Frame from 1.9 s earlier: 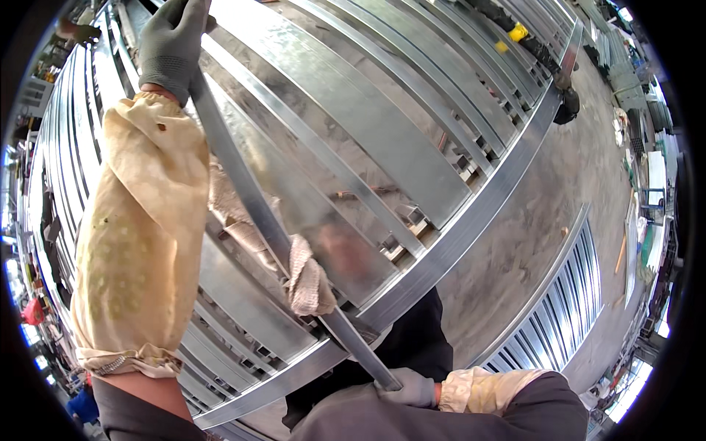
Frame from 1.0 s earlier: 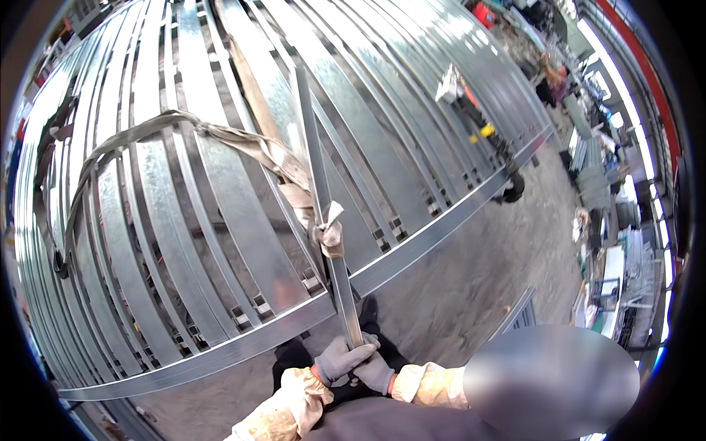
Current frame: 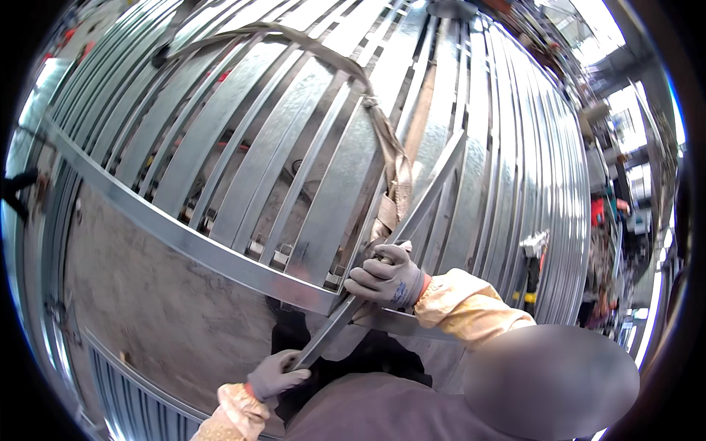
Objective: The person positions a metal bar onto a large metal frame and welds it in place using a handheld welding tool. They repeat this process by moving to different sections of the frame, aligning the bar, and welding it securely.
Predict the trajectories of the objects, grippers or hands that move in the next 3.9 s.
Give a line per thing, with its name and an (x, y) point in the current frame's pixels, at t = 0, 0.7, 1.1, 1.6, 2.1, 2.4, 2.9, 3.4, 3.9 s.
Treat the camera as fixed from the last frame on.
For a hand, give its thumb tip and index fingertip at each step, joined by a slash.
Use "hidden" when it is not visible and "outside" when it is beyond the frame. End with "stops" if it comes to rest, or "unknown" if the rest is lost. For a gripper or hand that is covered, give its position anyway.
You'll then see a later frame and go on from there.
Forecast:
square steel bar: (395, 243) (390, 233) (387, 263) (377, 281) (373, 279) (373, 289) (374, 297) (328, 281) (324, 249)
left hand: (308, 374)/(307, 361) (282, 356)/(270, 355) (254, 368)/(264, 362) (221, 346)/(232, 345) (212, 334)/(223, 334) (211, 335)/(223, 333) (214, 340)/(224, 339) (206, 330)/(208, 336) (198, 307)/(195, 316)
right hand: (364, 289)/(352, 281) (398, 233)/(395, 206) (446, 164)/(455, 171) (462, 207)/(467, 203) (460, 202)/(464, 200) (354, 229)/(321, 212) (337, 225)/(319, 222) (453, 228)/(461, 206) (510, 276)/(533, 258)

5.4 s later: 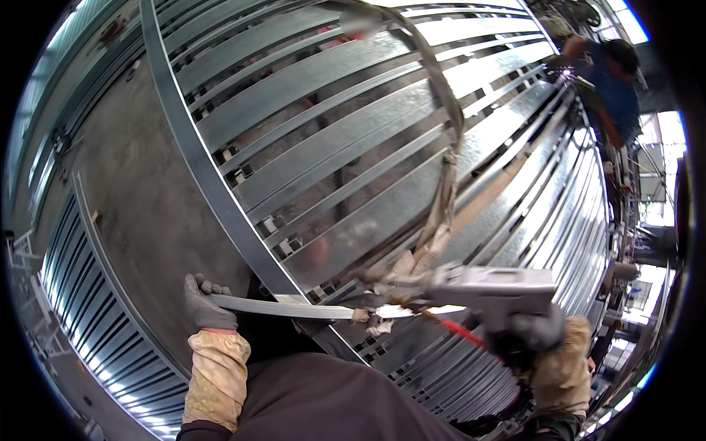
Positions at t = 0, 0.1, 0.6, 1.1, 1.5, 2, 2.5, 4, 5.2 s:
square steel bar: (351, 313) (350, 319) (341, 327) stops
silver handheld welding gun: (485, 291) (437, 288) (394, 267) (382, 266) (381, 271) (379, 270) (379, 274) (383, 282) (386, 290)
right hand: (509, 322)/(487, 290) (457, 314)/(434, 292) (410, 288)/(389, 268) (398, 287)/(374, 266) (394, 295)/(373, 273) (392, 297)/(372, 270) (390, 298)/(371, 270) (392, 312)/(372, 285) (395, 323)/(376, 298)

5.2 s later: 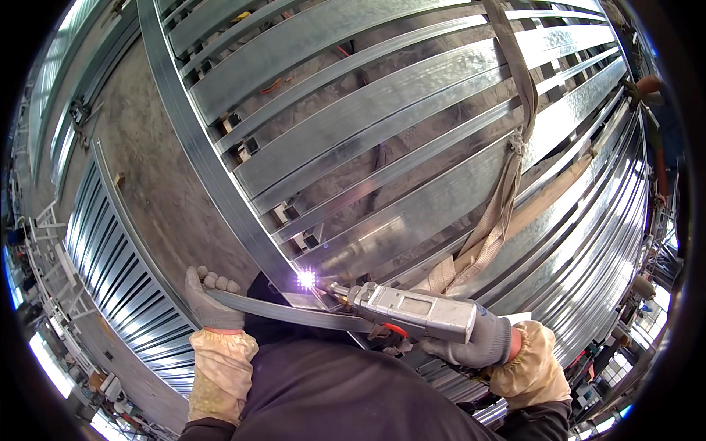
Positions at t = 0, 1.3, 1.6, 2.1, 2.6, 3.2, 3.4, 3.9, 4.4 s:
silver handheld welding gun: (415, 311) (420, 306) (422, 302) (423, 301) (425, 304) (423, 293) stops
right hand: (419, 350)/(402, 316) (443, 341)/(409, 303) (454, 335)/(414, 293) (450, 336)/(416, 300) (453, 341)/(418, 302) (433, 335)/(412, 298) stops

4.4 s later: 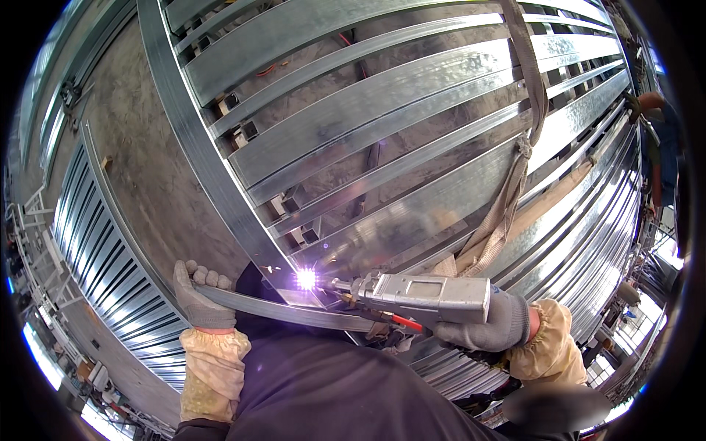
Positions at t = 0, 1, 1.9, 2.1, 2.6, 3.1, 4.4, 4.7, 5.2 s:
square steel bar: (360, 324) (357, 323) (376, 261) (362, 244) (353, 222) (348, 214) (355, 216) (356, 209) (357, 207)
silver handheld welding gun: (425, 297) (450, 293) (435, 382) (440, 417) (466, 426) (449, 432) (448, 421) (485, 395) (504, 357)
left hand: (178, 264)/(191, 263) (178, 264)/(191, 268) (184, 219)/(203, 213) (182, 215)/(199, 212) (164, 208)/(176, 204) (164, 209)/(177, 203) (164, 217)/(176, 209) (162, 209)/(175, 206) (164, 205)/(177, 199)
right hand: (435, 336)/(415, 300) (447, 337)/(431, 296) (415, 387)/(434, 348) (417, 413)/(448, 377) (440, 431)/(474, 413) (429, 433)/(456, 419) (430, 429)/(445, 412) (469, 400)/(498, 389) (489, 361)/(516, 359)

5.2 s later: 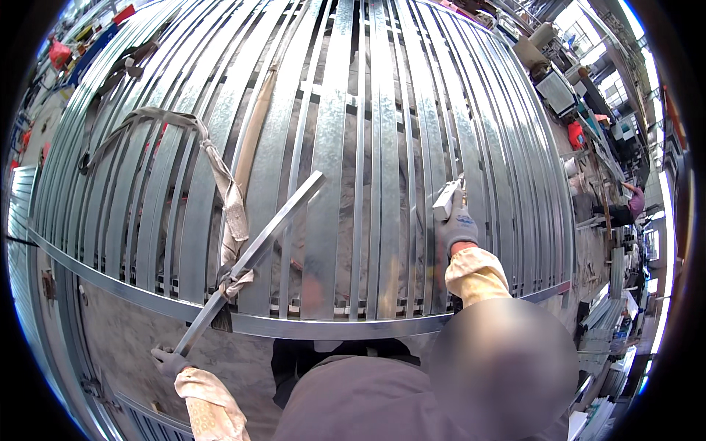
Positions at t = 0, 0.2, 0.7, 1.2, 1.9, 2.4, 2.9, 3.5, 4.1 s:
silver handheld welding gun: (447, 200) (438, 206) (426, 212) stops
left hand: (153, 348)/(160, 343) (152, 347)/(161, 343) (155, 351)/(161, 346) (155, 353)/(160, 346) (153, 353)/(156, 347) (152, 356)/(152, 355) (216, 296)/(210, 294) (223, 299)/(212, 296) (229, 297)/(211, 290)
right hand: (444, 218)/(461, 186) (432, 223)/(450, 192) (359, 242)/(358, 231) (272, 278)/(280, 280) (236, 266)/(241, 280) (236, 255)/(237, 276) (235, 260)/(235, 278) (286, 215)/(285, 195) (276, 230)/(252, 212)

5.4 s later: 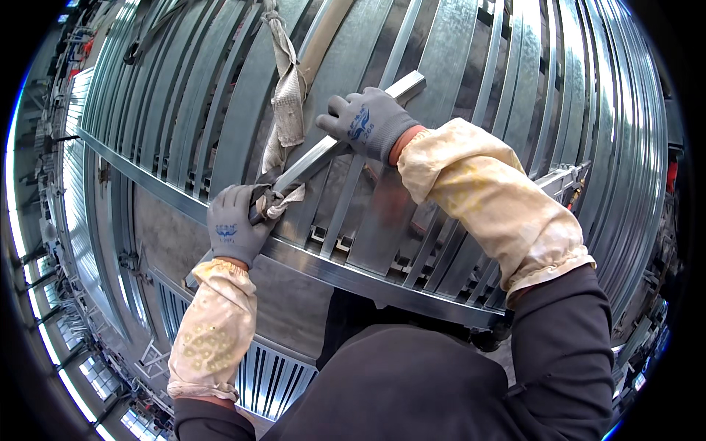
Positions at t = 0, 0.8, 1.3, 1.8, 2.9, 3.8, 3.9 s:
square steel bar: (285, 182) (284, 175) (285, 162) (290, 162) (299, 183) (297, 188) (298, 189)
silver handheld welding gun: (557, 182) (557, 182) (557, 182) (604, 240) (305, 208) (286, 207) (287, 208)
left hand: (271, 213)/(256, 188) (271, 206)/(256, 176) (265, 206)/(248, 175) (278, 202)/(259, 170) (273, 212)/(258, 179) stops
right hand: (344, 133)/(332, 123) (397, 150)/(391, 95) (524, 234)/(567, 210) (572, 245)/(592, 226) (433, 226)/(408, 207) (396, 231)/(378, 213) (397, 232)/(378, 214)

